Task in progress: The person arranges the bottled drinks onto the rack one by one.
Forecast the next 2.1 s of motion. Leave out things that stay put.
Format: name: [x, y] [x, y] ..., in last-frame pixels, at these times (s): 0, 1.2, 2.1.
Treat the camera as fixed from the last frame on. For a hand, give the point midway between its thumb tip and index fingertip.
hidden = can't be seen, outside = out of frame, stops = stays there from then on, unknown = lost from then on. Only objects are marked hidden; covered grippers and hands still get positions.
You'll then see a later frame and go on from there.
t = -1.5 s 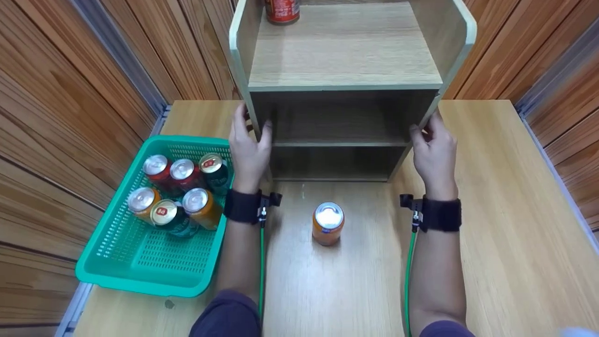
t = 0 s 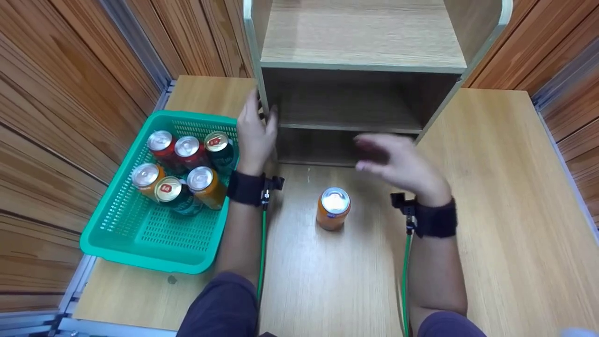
right hand: [362, 155] [332, 212] unknown

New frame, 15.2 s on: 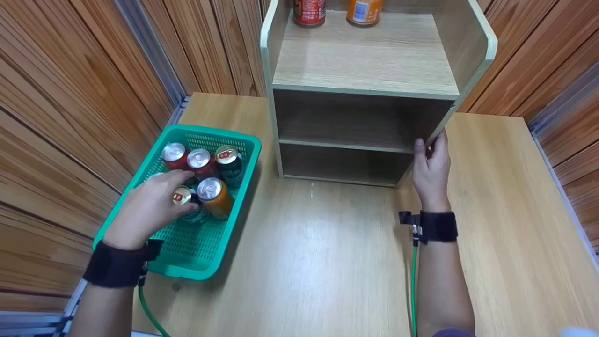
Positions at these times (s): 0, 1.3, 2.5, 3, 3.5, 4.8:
green and white can with gold top: [190, 205] [194, 205] [188, 204] [165, 194] [186, 188] [330, 211]
left hand: [201, 190] [204, 198] [192, 201] [166, 192] [187, 192] [336, 211]

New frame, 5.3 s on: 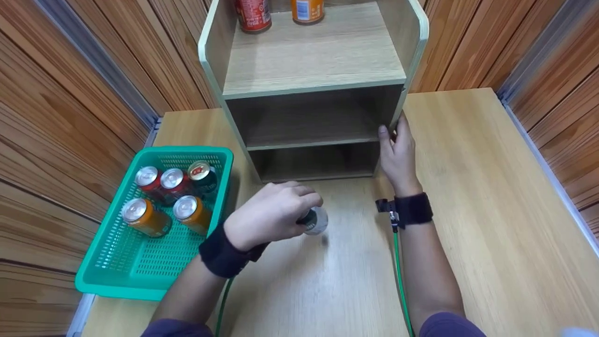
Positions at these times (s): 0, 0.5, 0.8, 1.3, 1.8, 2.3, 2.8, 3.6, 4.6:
green and white can with gold top: [313, 220] [320, 232] [325, 239] [326, 242] [330, 245] [331, 246] [331, 249] [333, 248] [336, 244]
left hand: [320, 217] [327, 227] [331, 233] [333, 234] [339, 236] [340, 236] [338, 238] [340, 238] [349, 241]

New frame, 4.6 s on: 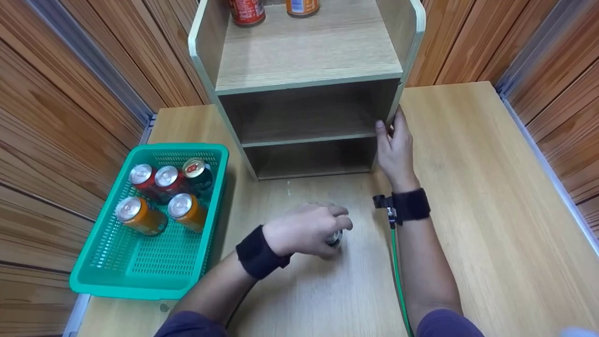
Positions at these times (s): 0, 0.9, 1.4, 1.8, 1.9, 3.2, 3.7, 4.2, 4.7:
green and white can with gold top: [332, 241] [325, 237] stops
left hand: [346, 238] [246, 123] [238, 122] stops
right hand: [390, 111] [389, 112] [391, 111] [428, 104] [430, 107] [324, 223] [317, 240] [323, 239] [322, 236]

